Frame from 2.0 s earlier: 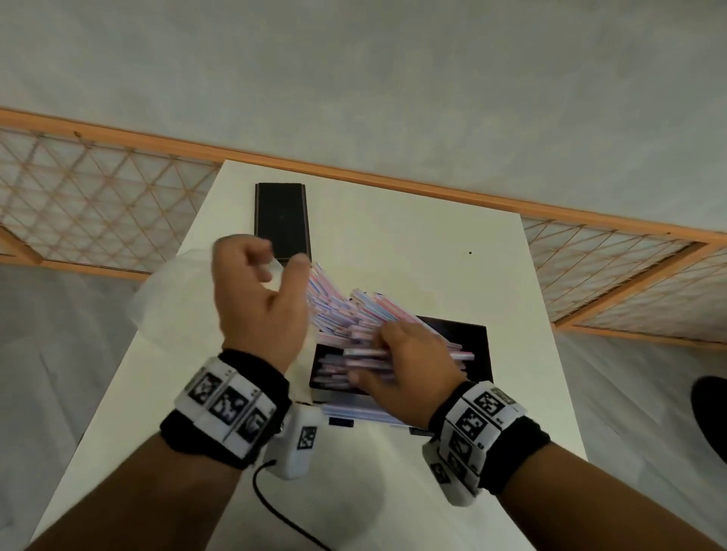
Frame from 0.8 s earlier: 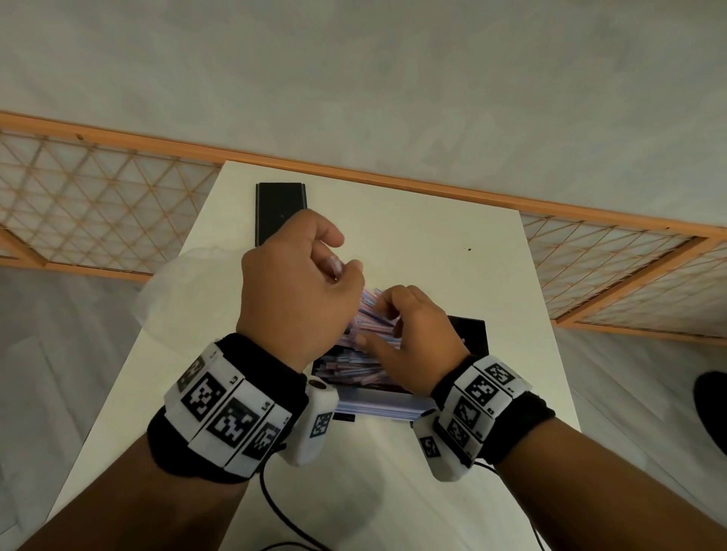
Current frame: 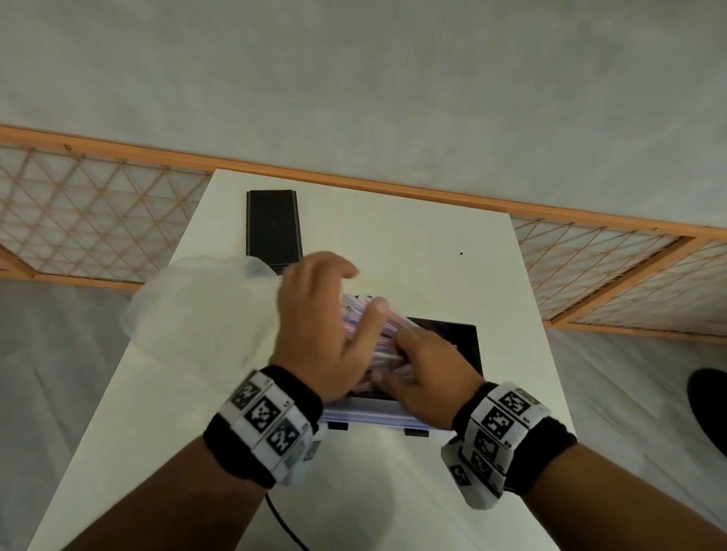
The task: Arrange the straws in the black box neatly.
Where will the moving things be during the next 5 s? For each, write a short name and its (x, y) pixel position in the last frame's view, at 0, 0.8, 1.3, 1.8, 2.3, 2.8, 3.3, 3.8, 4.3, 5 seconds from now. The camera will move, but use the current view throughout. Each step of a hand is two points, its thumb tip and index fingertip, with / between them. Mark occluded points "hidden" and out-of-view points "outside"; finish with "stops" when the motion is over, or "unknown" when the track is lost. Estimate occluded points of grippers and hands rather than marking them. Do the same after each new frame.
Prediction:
large bundle of pink and blue striped straws: (378, 337) (361, 342) (359, 344) (358, 340) (358, 343) (361, 349) (357, 351) (357, 346) (348, 349) (358, 354)
left hand: (375, 297)/(355, 277) (315, 288)/(305, 306) (322, 301)/(305, 309) (311, 288)/(307, 309) (315, 288)/(316, 308) (313, 298)/(310, 324) (321, 293)/(306, 318) (311, 281)/(307, 298) (304, 280)/(306, 295) (335, 301)/(305, 298)
right hand: (375, 372)/(391, 364) (369, 383)/(381, 375) (353, 428)/(365, 375) (359, 419)/(369, 373) (366, 413)/(373, 370) (383, 416)/(378, 396) (374, 403)/(406, 382) (389, 370)/(399, 348) (362, 371)/(371, 340) (325, 374)/(335, 334)

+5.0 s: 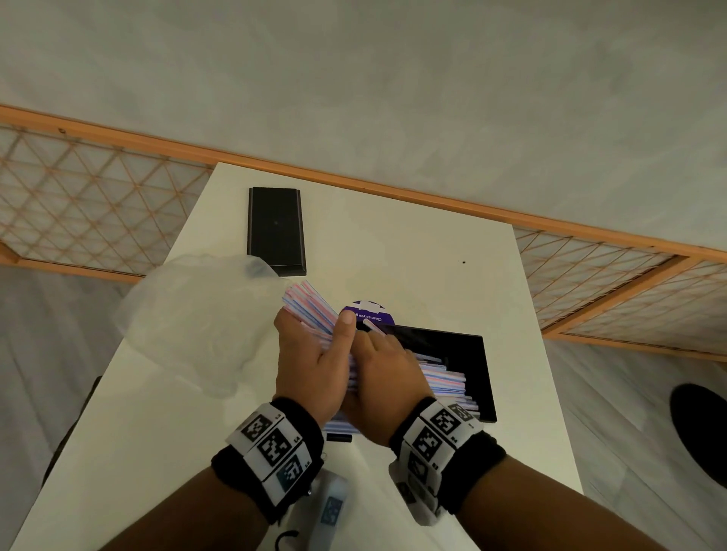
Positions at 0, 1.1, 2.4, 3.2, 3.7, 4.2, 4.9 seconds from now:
large bundle of pink and blue striped straws: (366, 366) (363, 365) (382, 382) (378, 386) (381, 386) (385, 386) (371, 385)
left hand: (345, 310)/(313, 306) (337, 311)/(310, 313) (390, 345)/(397, 341) (348, 358)/(354, 363) (410, 347)/(410, 339) (398, 345)/(395, 346) (328, 361)/(330, 361)
right hand: (331, 385)/(342, 343) (349, 423)/(377, 354) (391, 469)/(370, 369) (371, 451)/(375, 355) (361, 436)/(363, 366) (372, 458)/(369, 366) (365, 436)/(370, 351)

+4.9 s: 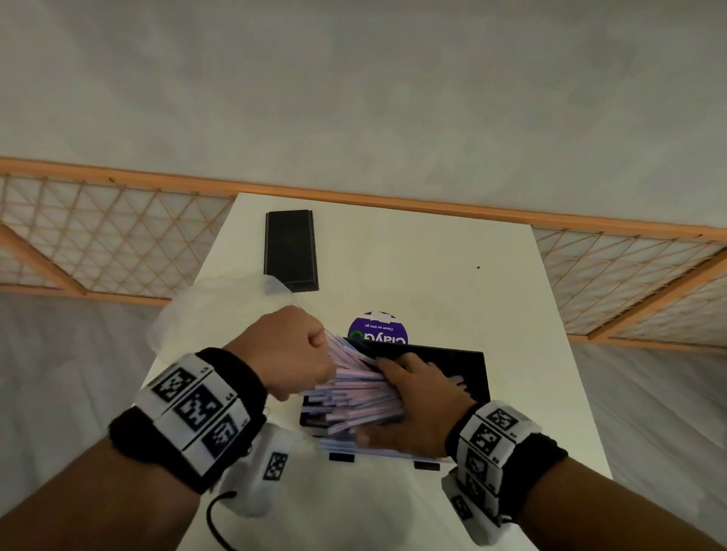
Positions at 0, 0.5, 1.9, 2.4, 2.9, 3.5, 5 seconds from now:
left hand: (317, 368)/(318, 368) (378, 349)/(373, 346) (330, 330)/(324, 331) (326, 328)/(334, 335) (317, 320)/(325, 329) (317, 331)/(316, 332) unknown
right hand: (359, 441)/(370, 360) (346, 450)/(347, 378) (336, 439)/(358, 361) (339, 445)/(361, 362) (351, 455)/(366, 361) (351, 449)/(366, 364) unknown

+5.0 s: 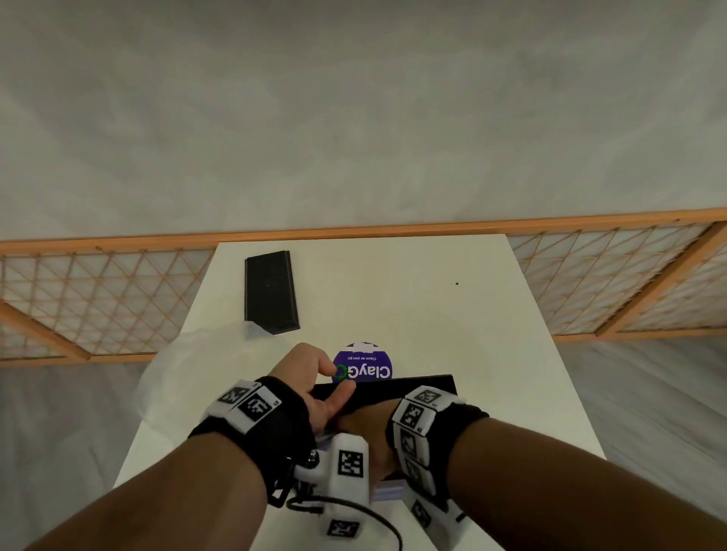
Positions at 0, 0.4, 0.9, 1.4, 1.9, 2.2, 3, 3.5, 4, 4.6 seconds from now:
large bundle of pink and blue striped straws: hidden hidden hidden (344, 439) (307, 447) (302, 450) (332, 423) (346, 426) (344, 423) (346, 411)

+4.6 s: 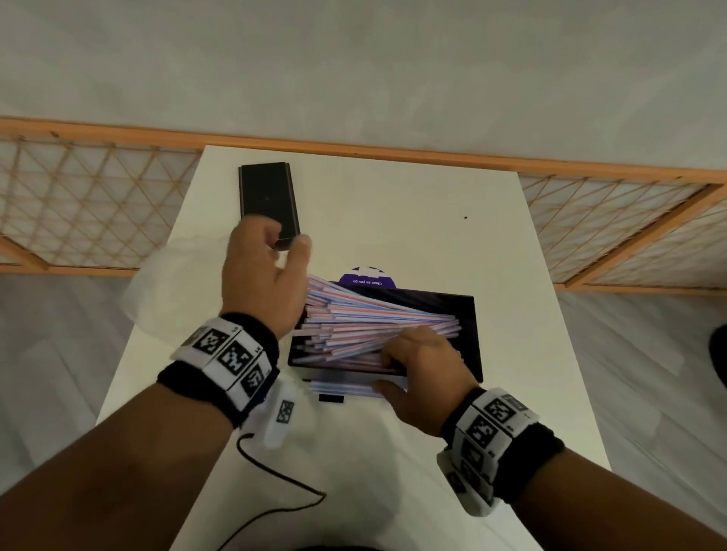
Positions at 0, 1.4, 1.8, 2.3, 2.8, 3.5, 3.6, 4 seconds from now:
small bunch of striped straws: (354, 389) (381, 393) (379, 391) (374, 392) (340, 387) hidden hidden hidden
left hand: (298, 236)/(280, 232) (320, 383)/(318, 383) (325, 379)/(322, 379) (317, 380)/(317, 379) (319, 377)/(318, 365) (304, 252)/(311, 260) (315, 257)/(317, 271) (342, 266)/(336, 281)
right hand: (376, 387)/(388, 376) (430, 420)/(435, 399) (426, 413)/(422, 402) (431, 386)/(437, 417) (349, 416)/(372, 395) (344, 351)/(374, 312) (340, 349)/(377, 316) (333, 346)/(365, 307)

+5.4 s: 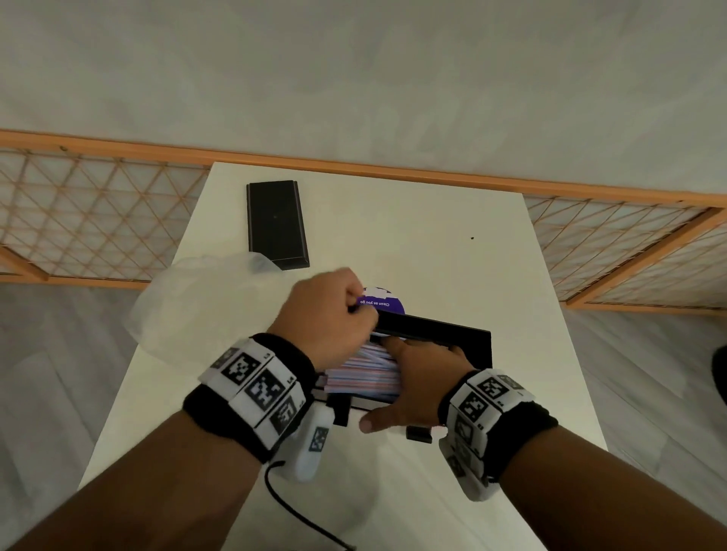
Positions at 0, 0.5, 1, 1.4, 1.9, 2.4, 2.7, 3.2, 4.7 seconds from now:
large bundle of pink and blue striped straws: (377, 368) (389, 375) (390, 366) (387, 378) (384, 384) (387, 384) (385, 385) (386, 385) (391, 404)
black straw dispenser box: (403, 368) (401, 364) (403, 369) (403, 378) (405, 383) (405, 383) (404, 384) (403, 379) (397, 394)
left hand: (370, 302)/(365, 293) (382, 440)/(387, 349) (365, 423)/(365, 307) (369, 436)/(354, 309) (370, 442)/(355, 325) (370, 441)/(355, 324) (377, 441)/(354, 319) (358, 428)/(353, 373) (385, 444)/(380, 394)
right hand: (357, 425)/(377, 357) (377, 433)/(382, 352) (374, 433)/(386, 369) (364, 441)/(388, 366) (367, 444)/(378, 391) (361, 446)/(374, 367) (368, 449)/(372, 367) (374, 445)/(390, 374) (399, 453)/(397, 400)

